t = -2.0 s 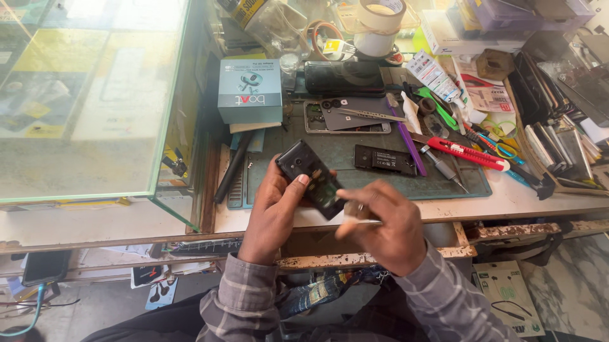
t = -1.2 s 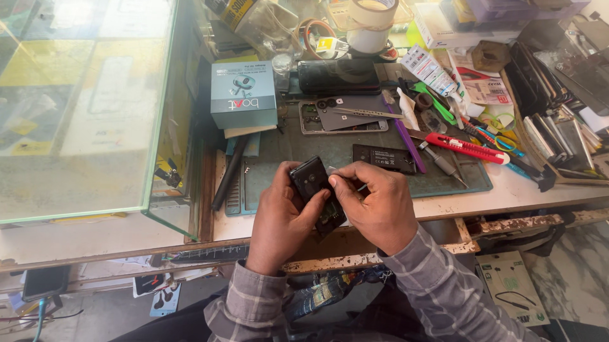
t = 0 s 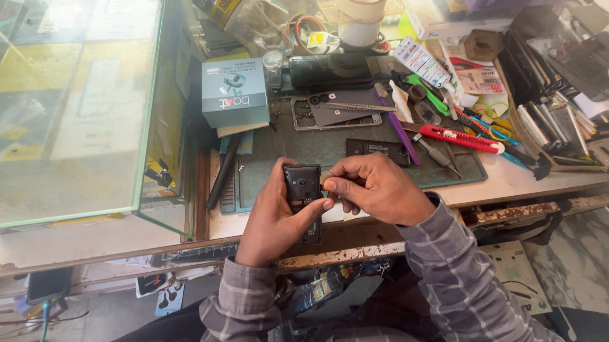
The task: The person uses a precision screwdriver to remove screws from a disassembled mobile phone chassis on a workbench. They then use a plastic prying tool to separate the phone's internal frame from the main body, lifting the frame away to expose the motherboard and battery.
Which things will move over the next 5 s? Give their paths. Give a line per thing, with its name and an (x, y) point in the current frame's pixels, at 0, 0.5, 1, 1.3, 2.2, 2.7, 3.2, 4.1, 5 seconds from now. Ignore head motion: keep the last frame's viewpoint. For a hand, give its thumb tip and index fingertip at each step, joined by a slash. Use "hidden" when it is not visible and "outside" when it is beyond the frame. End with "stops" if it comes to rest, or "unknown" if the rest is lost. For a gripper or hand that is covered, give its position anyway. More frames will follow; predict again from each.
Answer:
black phone body with green circuit board: (304, 201) (304, 196) (305, 206) (305, 203) (320, 200) (324, 207) (306, 203) (284, 183) (271, 181)
black plastic phone inner frame: (304, 201) (304, 196) (305, 206) (305, 203) (320, 200) (324, 207) (306, 203) (286, 183) (273, 181)
small thin prying tool: (324, 178) (323, 185) (328, 192) (334, 196) (324, 183) (329, 184) (342, 175) hidden hidden
left hand: (330, 199)/(309, 178) (328, 197)/(312, 176) (327, 208)/(315, 185) (328, 206)/(311, 186) (333, 209)/(316, 184) (335, 221)/(318, 197) (321, 193)/(311, 173) (308, 174)/(276, 152) (295, 165)/(265, 152)
right hand: (330, 186)/(324, 189) (328, 190)/(326, 194) (332, 197)/(328, 204) (341, 198)/(340, 199) (334, 196)/(325, 176) (337, 192)/(331, 185) (349, 185)/(339, 182) (315, 213)/(319, 209) (311, 208)/(312, 209)

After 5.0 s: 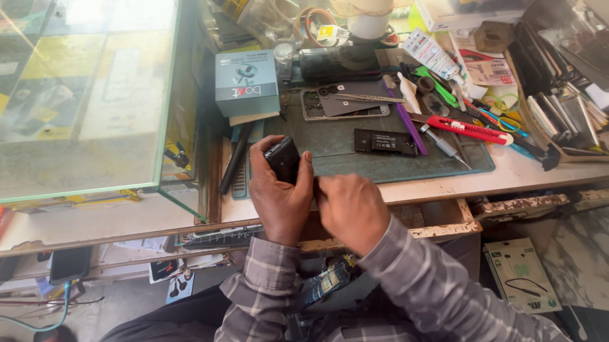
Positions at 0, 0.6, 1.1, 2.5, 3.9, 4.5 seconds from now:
black phone body with green circuit board: (285, 165) (298, 171) (297, 171) (345, 171) (334, 179) (331, 180)
black plastic phone inner frame: (287, 165) (298, 171) (297, 171) (345, 171) (334, 179) (331, 180)
small thin prying tool: hidden (323, 195) (333, 186) (422, 175) (352, 171) (353, 176)
left hand: (308, 151)/(281, 138) (323, 162)/(306, 142) (311, 152)/(297, 130) (334, 185)/(330, 167) (321, 165)/(318, 153) (320, 162)/(317, 146)
right hand: (322, 194)/(323, 195) (329, 199)/(325, 204) (344, 194)/(337, 191) (387, 173)/(382, 154) (362, 178)/(359, 169) (359, 179)/(356, 177)

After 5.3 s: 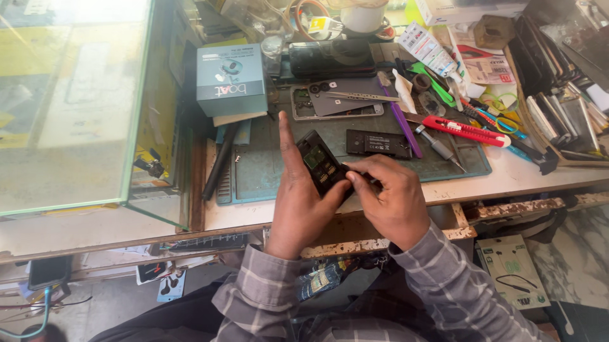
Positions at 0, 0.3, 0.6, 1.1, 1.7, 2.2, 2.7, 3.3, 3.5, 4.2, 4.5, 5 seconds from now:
black phone body with green circuit board: (322, 165) (320, 169) (320, 166) (328, 175) (315, 166) (316, 164) (320, 163) (315, 164) (316, 166) (330, 180) (335, 184) (340, 185)
black plastic phone inner frame: (322, 165) (320, 169) (320, 166) (328, 175) (315, 166) (316, 164) (320, 163) (315, 164) (316, 166) (330, 180) (335, 184) (340, 185)
small thin prying tool: (344, 166) (335, 156) (334, 153) (343, 160) (335, 169) (340, 152) (340, 151) (330, 144) (335, 148) (351, 152) (352, 158) (354, 159)
left hand: (343, 180)/(277, 113) (338, 183)/(306, 125) (340, 186)/(310, 133) (335, 190)/(292, 115) (338, 180)/(293, 105) (339, 175)/(301, 114) (349, 164)/(305, 116) (336, 175)/(304, 130) (336, 184)/(309, 132) (340, 203)/(316, 126) (342, 208)/(325, 124) (344, 213)/(332, 126)
right hand: (351, 172)/(349, 161) (343, 162)/(341, 152) (339, 162)/(339, 149) (347, 165)/(346, 159) (342, 173)/(338, 168) (345, 161)/(346, 149) (341, 157)/(344, 148) (333, 149)/(334, 144) (340, 152)/(337, 152) (357, 157)/(356, 146) (360, 165)/(358, 153) (365, 163)/(354, 156)

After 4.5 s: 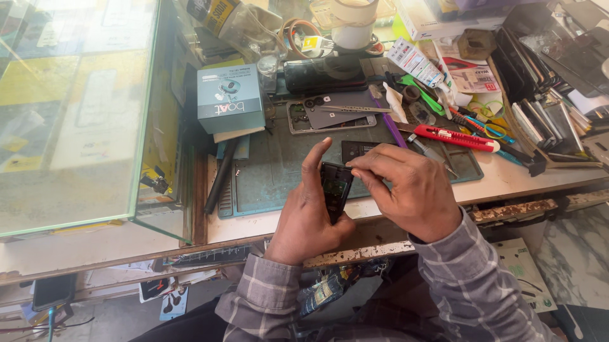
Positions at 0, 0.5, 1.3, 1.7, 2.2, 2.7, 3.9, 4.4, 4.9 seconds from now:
black phone body with green circuit board: (334, 191) (338, 192) (341, 195) (344, 194) (344, 193) (340, 191) (349, 198) (328, 186) (327, 184)
black plastic phone inner frame: (334, 191) (338, 192) (341, 195) (344, 194) (343, 193) (340, 191) (349, 196) (328, 184) (328, 181)
small thin prying tool: (348, 166) (351, 167) (348, 165) (347, 164) (345, 165) hidden hidden (381, 181) hidden
left hand: (342, 214)/(322, 135) (344, 219)/(329, 136) (342, 222)/(327, 130) (350, 224)/(328, 131) (348, 222)/(326, 128) (346, 219)/(322, 126) (335, 232)/(352, 139) (322, 205)/(322, 167) (321, 204)/(319, 165)
right hand: (356, 172)/(354, 161) (362, 171)/(351, 164) (353, 177)/(352, 164) (355, 170)/(355, 159) (354, 171)/(355, 159) (347, 176)/(347, 165) (360, 218)/(353, 175) (345, 207)/(350, 164) (345, 199)/(345, 163)

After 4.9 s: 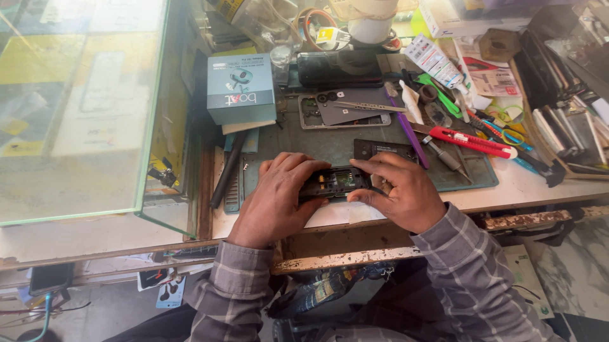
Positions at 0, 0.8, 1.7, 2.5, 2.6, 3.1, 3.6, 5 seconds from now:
black plastic phone inner frame: (333, 181) (336, 163) (359, 143) (359, 145) (359, 145) (359, 146) (359, 146) (371, 133)
small thin prying tool: hidden hidden (420, 151) (420, 149) (419, 149) (420, 151) (419, 151) (433, 154)
left hand: (325, 204)/(325, 164) (326, 201)/(303, 129) (276, 160)/(278, 131) (278, 164)/(285, 146) (278, 164)/(286, 146) (290, 184)/(299, 153) (260, 163)/(275, 142) (267, 162)/(279, 143)
right hand: (350, 200)/(352, 162) (366, 168)/(367, 159) (396, 151)/(391, 157) (397, 151)/(390, 157) (396, 152)/(390, 157) (396, 153)/(391, 158) (397, 152)/(390, 156) (411, 146)/(405, 151)

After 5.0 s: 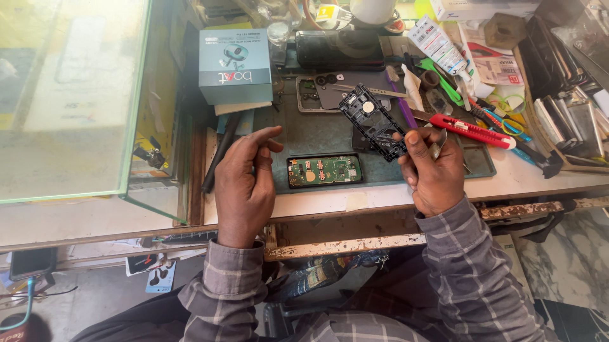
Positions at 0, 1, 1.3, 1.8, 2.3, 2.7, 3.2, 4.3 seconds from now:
black plastic phone inner frame: (374, 122) (373, 127) (372, 126) (372, 128) (397, 115) (381, 124) (374, 128) (335, 180)
small thin prying tool: (438, 145) (437, 148) (437, 147) (437, 149) (463, 147) (448, 144) (440, 146) (399, 184)
left hand: (264, 149)/(277, 128) (270, 152)/(282, 132) (270, 152)/(282, 133) (270, 152)/(282, 134) (272, 151)/(283, 134) (282, 152)/(285, 135) (284, 155)/(286, 137) (299, 166)/(296, 162)
right hand: (415, 137)/(408, 142) (410, 141)/(403, 143) (411, 141)/(403, 144) (411, 142)/(404, 145) (436, 131)/(430, 137) (422, 132)/(414, 139) (412, 136)/(401, 140) (368, 180)/(370, 179)

